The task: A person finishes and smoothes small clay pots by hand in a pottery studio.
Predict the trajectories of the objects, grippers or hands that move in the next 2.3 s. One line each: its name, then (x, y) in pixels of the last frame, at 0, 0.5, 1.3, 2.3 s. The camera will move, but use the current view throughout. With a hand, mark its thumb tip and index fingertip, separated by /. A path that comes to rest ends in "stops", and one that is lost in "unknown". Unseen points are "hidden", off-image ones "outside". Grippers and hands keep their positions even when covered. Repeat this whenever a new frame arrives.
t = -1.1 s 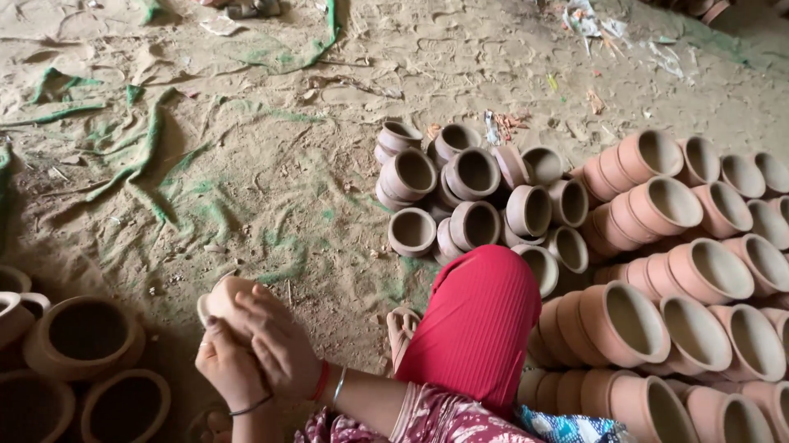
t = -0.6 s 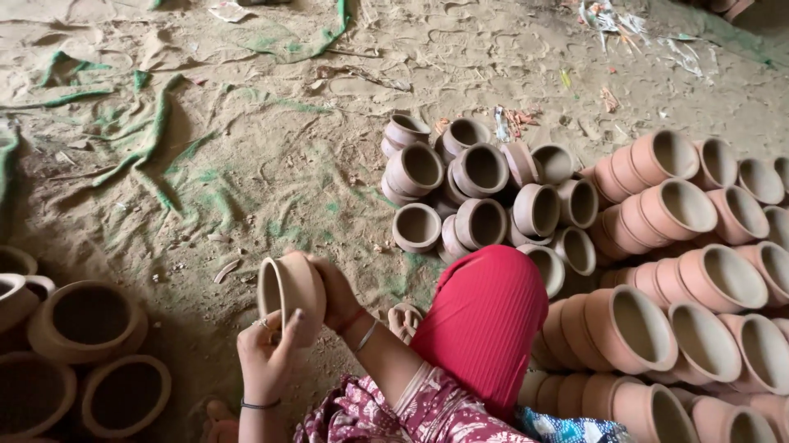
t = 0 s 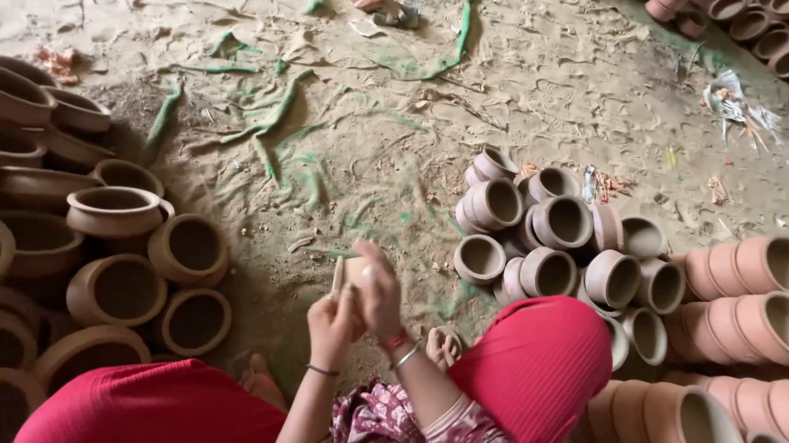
small tan clay pot: (355, 285) (311, 264) (357, 281) (359, 294)
small metal ring scraper: hidden hidden (403, 275) (378, 287)
left hand: (342, 290)/(352, 304) (258, 275)/(280, 251) (346, 295)/(355, 293) (362, 286)/(357, 298)
right hand: (353, 276)/(358, 255) (356, 284)/(354, 250) (406, 262)/(397, 254) (370, 295)/(373, 284)

